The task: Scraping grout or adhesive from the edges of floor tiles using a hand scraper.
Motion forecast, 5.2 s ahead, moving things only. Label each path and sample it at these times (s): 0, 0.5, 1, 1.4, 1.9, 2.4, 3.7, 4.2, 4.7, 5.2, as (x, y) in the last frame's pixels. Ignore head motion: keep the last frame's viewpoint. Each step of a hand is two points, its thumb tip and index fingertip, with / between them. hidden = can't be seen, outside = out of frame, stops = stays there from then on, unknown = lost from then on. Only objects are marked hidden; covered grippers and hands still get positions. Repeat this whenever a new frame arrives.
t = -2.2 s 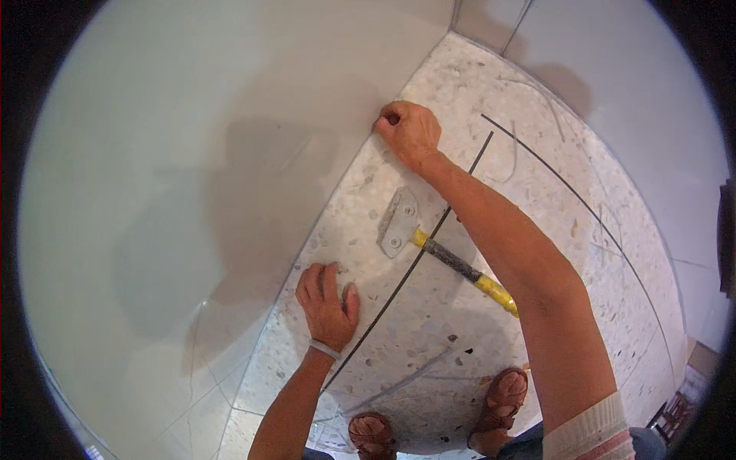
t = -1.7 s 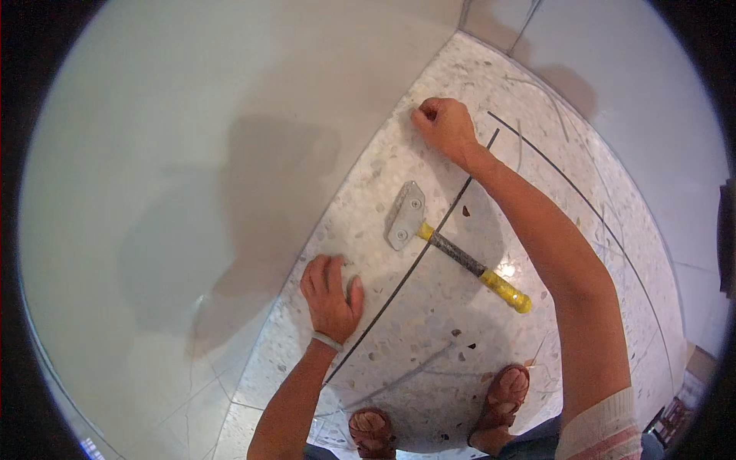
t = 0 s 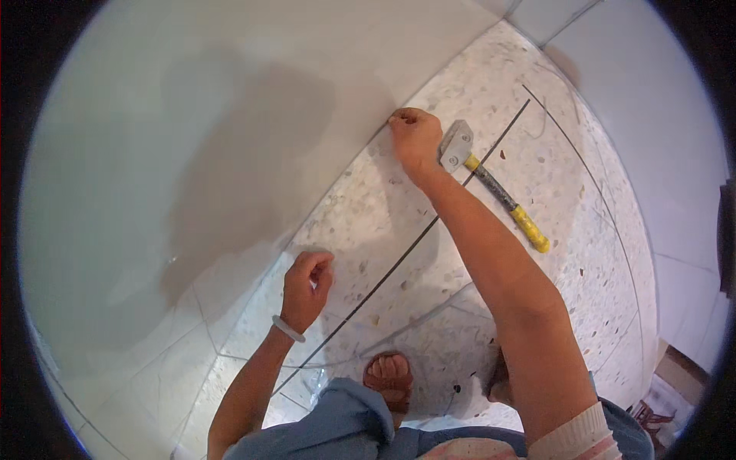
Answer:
right hand: (395, 120)/(393, 117) (397, 119)/(395, 120) (368, 168)/(374, 165) (389, 133)/(389, 132) (386, 126)/(385, 125) (364, 164)/(371, 162) (383, 130)/(379, 130) (385, 126)/(382, 133) (383, 130)/(382, 132) (381, 131)/(382, 132)

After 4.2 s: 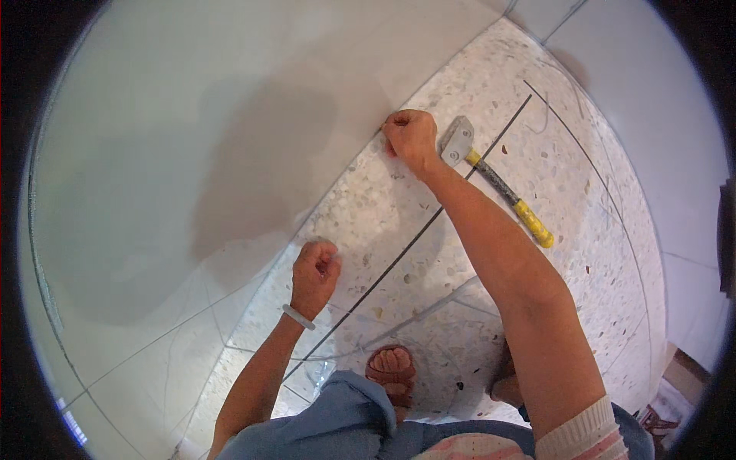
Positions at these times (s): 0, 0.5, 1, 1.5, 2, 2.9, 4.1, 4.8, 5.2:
hand scraper with yellow and black handle: (493, 179) (493, 179) (493, 179) (493, 179) (493, 179) (493, 179) (449, 177) (442, 181) (438, 187)
left hand: (338, 260)/(335, 251) (340, 259)/(335, 250) (341, 258)/(335, 249) (341, 259)/(335, 251) (340, 260)/(335, 250) (336, 247)/(334, 230) (415, 174)/(435, 147) (412, 174)/(427, 156) (413, 184)/(425, 164)
right hand: (389, 123)/(386, 131) (387, 127)/(387, 130) (385, 129)/(386, 130) (384, 132)/(387, 131) (411, 114)/(411, 110) (364, 203)/(355, 178) (442, 182)/(442, 171) (438, 188)/(436, 171) (433, 197)/(432, 179)

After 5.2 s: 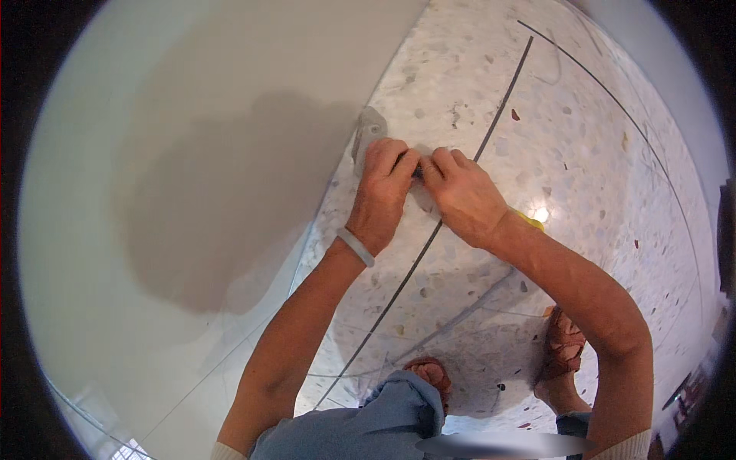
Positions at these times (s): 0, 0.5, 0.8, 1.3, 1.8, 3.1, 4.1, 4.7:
hand scraper with yellow and black handle: (439, 179) (434, 190) (430, 200) (416, 225) (406, 245) (386, 281) (432, 294) (430, 297)
left hand: (411, 181)/(417, 155) (407, 190)/(412, 166) (404, 202)/(408, 177) (393, 227)/(394, 205) (384, 247)/(384, 223) (363, 287)/(360, 267) (310, 228)/(320, 227) (324, 216)/(324, 220)
right hand: (437, 191)/(431, 171) (432, 199)/(425, 178) (428, 208)/(423, 190) (419, 236)/(413, 218) (406, 253)/(402, 237) (386, 289)/(379, 275) (434, 304)/(431, 290) (437, 313)/(426, 291)

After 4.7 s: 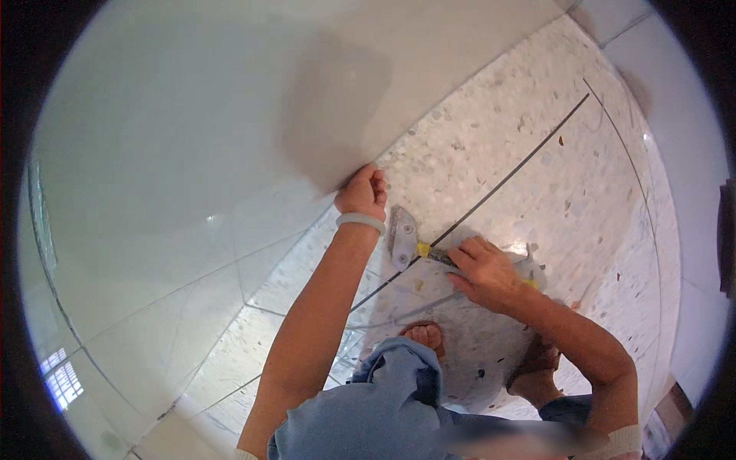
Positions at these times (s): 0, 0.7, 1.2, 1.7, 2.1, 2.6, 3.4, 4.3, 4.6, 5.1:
left hand: (373, 163)/(371, 167) (373, 161)/(365, 169) (362, 203)/(358, 214) (363, 208)/(362, 221) (365, 212)/(364, 224) (362, 212)/(363, 224) (360, 216)/(365, 227) (358, 221)/(364, 232) stops
right hand: (454, 280)/(452, 256) (413, 199)/(414, 186) (381, 162)/(389, 164) (384, 162)/(391, 165) (383, 162)/(390, 159) (382, 156)/(388, 160) (383, 160)/(390, 156) (440, 152)/(441, 149) (389, 157)/(394, 154) (397, 145)/(401, 143)

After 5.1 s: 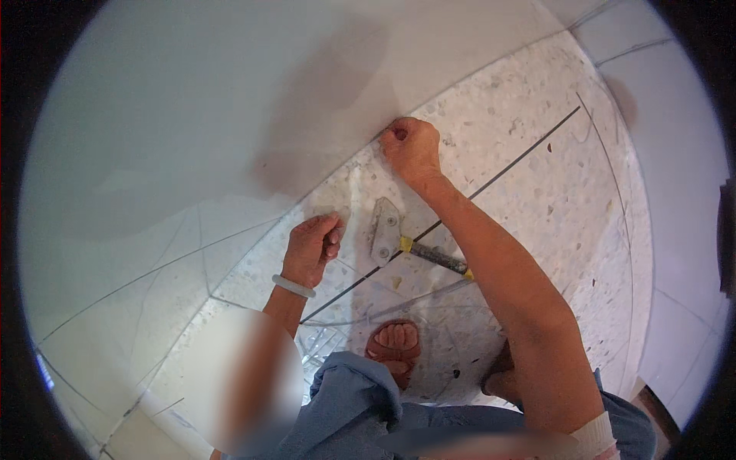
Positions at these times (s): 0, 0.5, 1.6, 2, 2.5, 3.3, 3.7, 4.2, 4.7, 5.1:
hand scraper with yellow and black handle: (436, 256) (436, 256) (436, 256) (436, 256) (436, 256) (478, 259) (485, 245) (503, 242) (522, 218) (522, 192)
left hand: (334, 212)/(337, 225) (333, 213)/(336, 225) (331, 218)/(336, 227) (334, 219)/(338, 231) (342, 214)/(346, 223) (347, 185)/(365, 159) (362, 145)/(371, 134) (347, 143)/(345, 143) (407, 104)/(429, 90) (375, 151)/(391, 120)
right hand: (383, 135)/(387, 135) (375, 141)/(385, 135) (373, 141)/(382, 140) (370, 141)/(376, 139) (421, 205)/(438, 200) (480, 282)/(484, 259) (483, 269)/(491, 245) (496, 268)/(505, 248) (510, 240)/(520, 228) (507, 202)/(511, 192)

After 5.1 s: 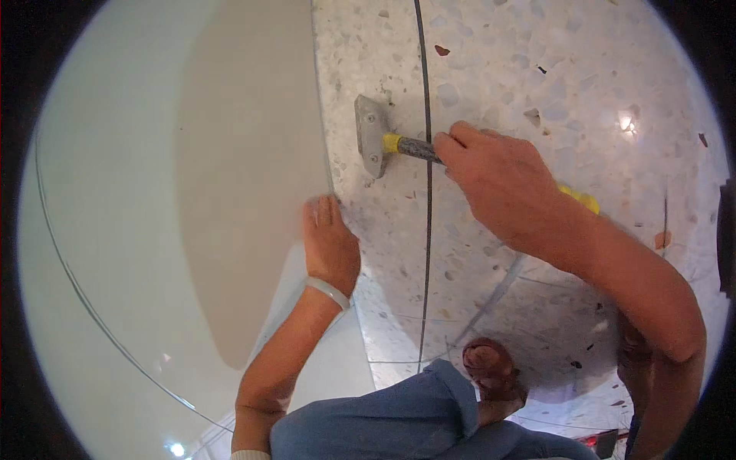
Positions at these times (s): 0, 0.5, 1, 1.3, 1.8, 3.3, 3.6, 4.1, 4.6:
hand scraper with yellow and black handle: (454, 160) (420, 162) (417, 172) (407, 186) (401, 184) (405, 187) (404, 196) (370, 214) (364, 212)
left hand: (350, 234)/(338, 202) (390, 186)/(388, 141) (384, 180)/(382, 148) (380, 189)/(377, 160) (370, 188)/(379, 163) (372, 191)/(379, 166) (372, 198)/(381, 174) (352, 215)/(357, 187) (346, 214)/(354, 186)
right hand: (466, 177)/(457, 162) (412, 173)/(406, 158) (415, 182)/(406, 167) (405, 197)/(397, 178) (458, 215)/(445, 190) (456, 216)/(441, 192) (455, 228)/(432, 195) (400, 278)/(393, 238) (391, 276)/(389, 246)

